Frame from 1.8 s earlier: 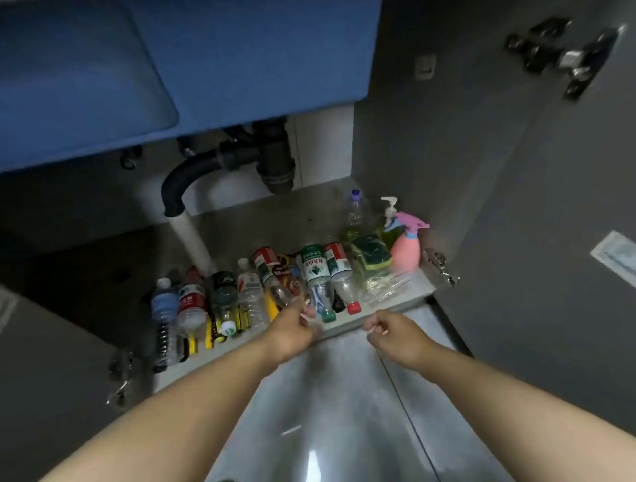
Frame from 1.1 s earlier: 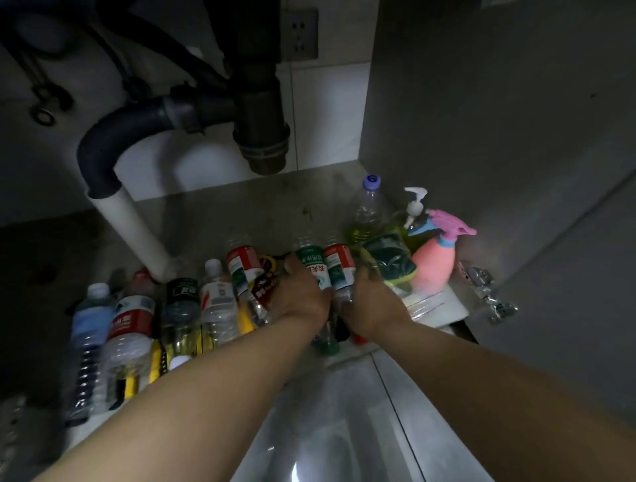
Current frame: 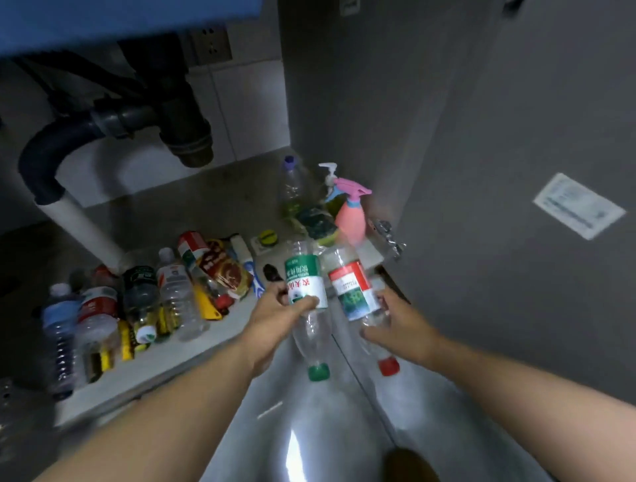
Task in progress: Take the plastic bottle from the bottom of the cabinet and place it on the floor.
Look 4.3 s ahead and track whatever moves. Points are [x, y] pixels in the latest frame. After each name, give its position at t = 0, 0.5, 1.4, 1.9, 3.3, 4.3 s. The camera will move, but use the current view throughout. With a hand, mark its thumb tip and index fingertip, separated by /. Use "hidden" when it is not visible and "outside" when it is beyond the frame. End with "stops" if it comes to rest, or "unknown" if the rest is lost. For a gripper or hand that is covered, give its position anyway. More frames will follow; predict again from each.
green-label bottle with green cap: [308, 303] [341, 359] [377, 316] [380, 309] stops
red-label bottle with red cap: [358, 301] [383, 322] [397, 299] stops
dark-green-label bottle with white cap: [142, 296] [142, 296] [142, 296] [142, 296] [133, 287] [244, 273]
white-and-orange-label bottle: [179, 293] [179, 293] [179, 293] [179, 293] [170, 285] [331, 332]
left hand: [319, 303]/[304, 290] [353, 356]/[341, 359] [383, 332]/[378, 307] [354, 335]/[358, 318] [150, 317]/[120, 289] [215, 315]/[216, 294]
right hand: [361, 335]/[366, 305] [391, 347]/[406, 322] [403, 359]/[411, 337] [385, 363]/[376, 352] [161, 320]/[184, 279] [343, 381]/[361, 352]

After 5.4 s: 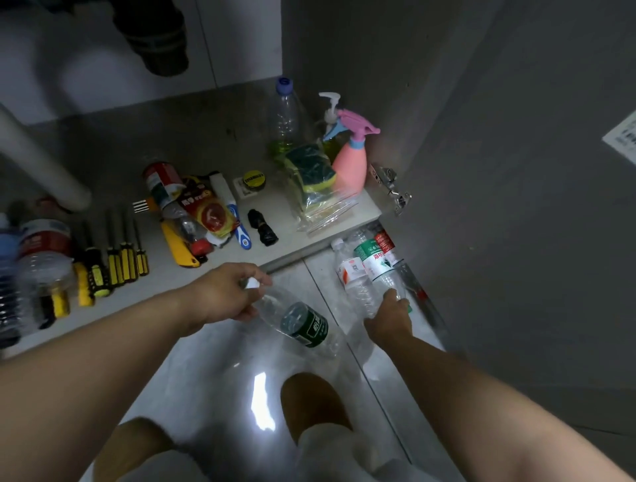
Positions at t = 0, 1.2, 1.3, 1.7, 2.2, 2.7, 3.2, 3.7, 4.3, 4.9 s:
dark-green-label bottle with white cap: [295, 318] [323, 310] [328, 301] [328, 290] stops
white-and-orange-label bottle: [357, 280] [346, 271] stops
red-label bottle with red cap: [45, 253] [45, 253] [45, 253] [45, 253] [45, 253] [44, 238] [59, 237] [171, 245] [227, 316] [289, 312]
blue-label bottle with white cap: [6, 278] [6, 278] [6, 278] [6, 278] [6, 278] [6, 278] [6, 278] [6, 278] outside [227, 297]
left hand: [261, 290]/[272, 288] [270, 276]/[276, 256] [260, 280]/[268, 273] [230, 302]/[241, 296] [189, 297]/[201, 295] [43, 262]/[2, 252] [54, 249]/[50, 269] [112, 263]/[120, 275] [45, 282]/outside [232, 345]/[239, 310]
right hand: [367, 322]/[387, 295] [321, 336]/[337, 317] [326, 324]/[348, 311] [328, 309]/[350, 280] [296, 304]/[304, 291] [153, 271]/[157, 272] [109, 267]/[124, 266] [121, 243]/[144, 232] [216, 346]/[208, 320] [287, 340]/[303, 313]

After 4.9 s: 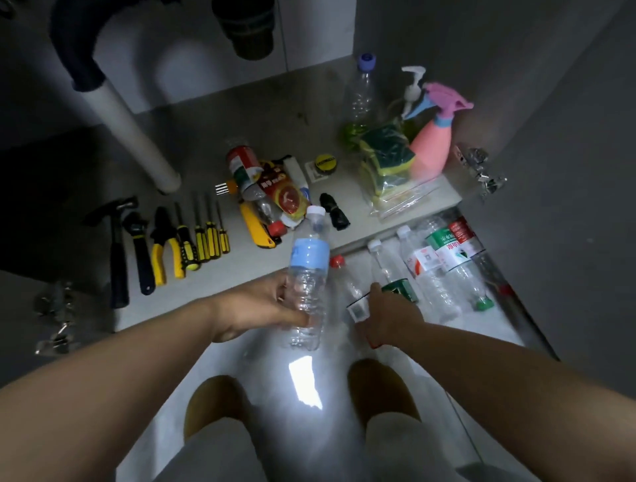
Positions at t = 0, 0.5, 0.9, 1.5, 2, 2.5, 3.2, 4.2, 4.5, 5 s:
red-label bottle with red cap: [356, 298] [371, 282] [376, 307] [374, 296] [384, 291] [374, 293] stops
blue-label bottle with white cap: [308, 278] [334, 293] [350, 296] [450, 273] [451, 251] [454, 259] stops
red-label bottle with red cap: [252, 186] [252, 186] [252, 186] [252, 186] [252, 186] [252, 186] [246, 178] [277, 167] [350, 239] [350, 316]
red and yellow packet: [282, 192] [282, 192] [282, 192] [282, 192] [282, 192] [282, 192] [282, 192] [327, 141] [446, 214] [408, 300]
left hand: [314, 325]/[317, 292] [345, 337]/[336, 312] [367, 338]/[360, 315] [387, 333]/[385, 298] [398, 321]/[402, 301] [352, 271]/[361, 262] [288, 213]/[248, 198] [238, 206]/[248, 201] [288, 210]/[294, 220] [329, 289]/[336, 287]
right hand: [357, 326]/[373, 300] [372, 304]/[390, 278] [375, 294]/[382, 295] [438, 292]/[466, 281] [445, 272]/[471, 245] [414, 253]/[409, 237] [281, 209]/[295, 178] [312, 171]/[334, 138] [426, 241]/[441, 212] [394, 323]/[399, 296]

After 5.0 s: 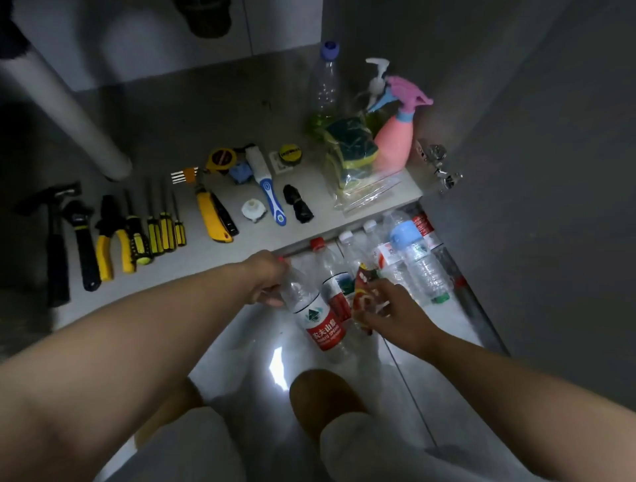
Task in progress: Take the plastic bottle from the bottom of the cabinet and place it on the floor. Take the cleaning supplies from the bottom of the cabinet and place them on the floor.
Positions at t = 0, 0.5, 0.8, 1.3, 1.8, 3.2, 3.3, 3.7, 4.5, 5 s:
red-label bottle with red cap: [311, 310] [315, 305] [319, 310] [312, 303] [378, 270] [394, 277] stops
red and yellow packet: [367, 293] [355, 297] [366, 295] [361, 299] [421, 262] [411, 253] stops
pink spray bottle: [395, 136] [395, 136] [395, 136] [395, 136] [395, 136] [395, 136] [395, 136] [395, 136] [453, 145] [461, 347]
left hand: [290, 282]/[298, 281] [330, 322]/[296, 304] [334, 318]/[316, 316] [333, 310]/[314, 310] [396, 277]/[374, 274] [235, 260]/[246, 251] [229, 255]/[240, 240] [248, 246]/[259, 227] [363, 229]/[367, 218] [419, 316]/[429, 313]
right hand: [354, 316]/[360, 289] [344, 320]/[355, 283] [353, 317]/[365, 283] [350, 320]/[361, 285] [408, 282]/[425, 253] [318, 261]/[306, 243] [313, 240]/[303, 223] [341, 177]/[352, 152] [496, 85]/[501, 79] [511, 356]/[514, 344]

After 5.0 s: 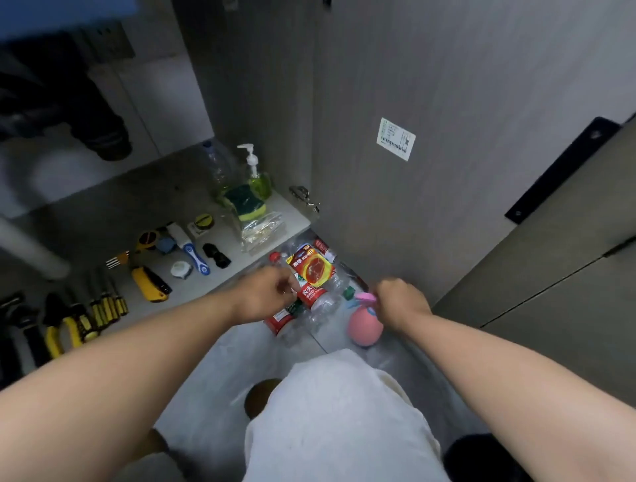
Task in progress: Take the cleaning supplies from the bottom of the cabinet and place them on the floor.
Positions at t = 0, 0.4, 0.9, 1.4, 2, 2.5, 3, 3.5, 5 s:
clear bag of sponges: [250, 214] [250, 214] [250, 214] [251, 219] [369, 358] [396, 353] [390, 359] stops
pump bottle of green soap: [257, 181] [257, 181] [257, 181] [257, 181] [257, 181] [257, 181] [257, 181] [257, 181] [201, 251]
blue-capped bottle of green liquid: [219, 171] [219, 171] [219, 171] [219, 171] [219, 171] [219, 171] [219, 171] [219, 171] [201, 182]
left hand: [293, 296]/[299, 292] [259, 287]/[263, 281] [235, 217]/[224, 209] [245, 213]/[239, 223] [292, 297]/[294, 296] [292, 310]/[296, 310] [264, 292]/[267, 289] [204, 247]/[209, 238] [185, 226]/[168, 219]
right hand: [372, 307]/[376, 300] [362, 278]/[364, 268] [249, 203]/[269, 200] [240, 208]/[263, 219] [368, 355]/[376, 353] [396, 343]/[397, 349] [384, 323]/[387, 339] [255, 219]/[257, 200] [208, 161]/[200, 153]

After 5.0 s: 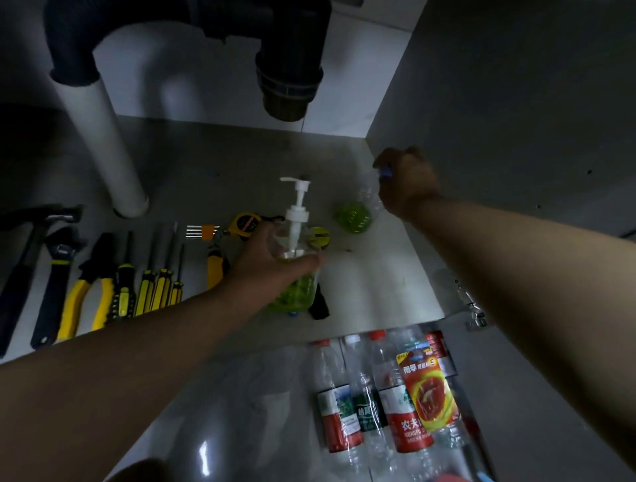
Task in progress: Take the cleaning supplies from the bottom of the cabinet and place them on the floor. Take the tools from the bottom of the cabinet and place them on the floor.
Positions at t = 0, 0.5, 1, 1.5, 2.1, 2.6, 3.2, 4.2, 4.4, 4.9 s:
pump bottle of green soap: [292, 268] [310, 283] [381, 388] [358, 409] [399, 457] outside outside outside stops
blue-capped bottle of green liquid: [364, 204] [450, 308] outside outside outside stops
small black bundle: [318, 305] [318, 305] [318, 305] [318, 305] [318, 305] [318, 305] [318, 305] [313, 295] [315, 294] [232, 305]
left hand: [320, 258]/[297, 231] [405, 327]/[363, 255] outside/[508, 433] outside/[440, 429] outside outside outside [212, 338]/[223, 319] [259, 325]/[263, 316] [243, 283]/[247, 303]
right hand: [384, 180]/[377, 163] [519, 295]/[533, 285] outside outside outside outside outside [315, 310]/[334, 294] [315, 305]/[329, 308] [318, 263]/[312, 253]

